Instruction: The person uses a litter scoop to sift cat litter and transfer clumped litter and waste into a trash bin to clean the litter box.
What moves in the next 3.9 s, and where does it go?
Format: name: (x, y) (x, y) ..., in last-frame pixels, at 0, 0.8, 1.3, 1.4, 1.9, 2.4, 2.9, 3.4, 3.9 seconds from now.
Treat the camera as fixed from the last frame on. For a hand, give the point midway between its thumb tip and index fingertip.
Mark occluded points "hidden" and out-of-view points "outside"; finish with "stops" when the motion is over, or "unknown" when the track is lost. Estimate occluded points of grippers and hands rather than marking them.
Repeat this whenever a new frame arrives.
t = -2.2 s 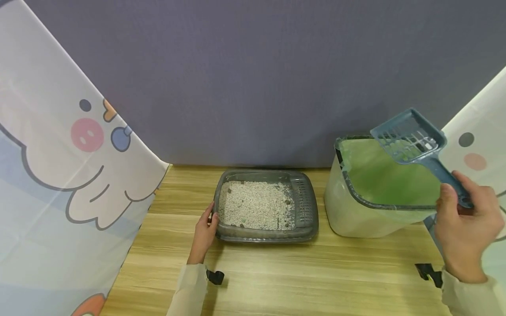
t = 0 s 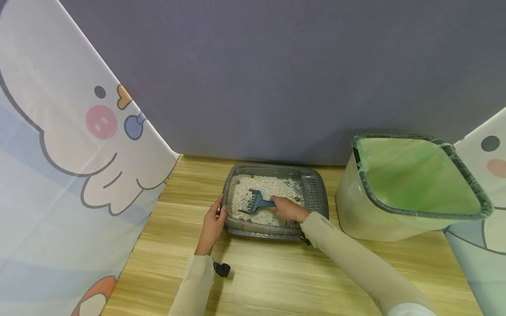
blue slotted litter scoop: (259, 203) (262, 196) (265, 182) (267, 180) (275, 172) (283, 167) (287, 166) (290, 164) (296, 160)
right hand: (268, 211) (277, 207) (287, 192) (289, 191) (300, 184) (309, 181) (316, 179) (318, 178) (327, 176)

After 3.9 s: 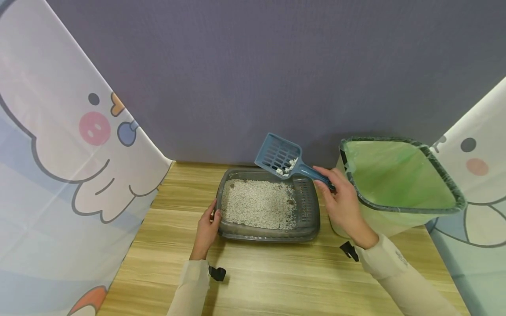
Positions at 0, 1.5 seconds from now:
blue slotted litter scoop: (288, 162) (416, 163)
right hand: (317, 176) (473, 188)

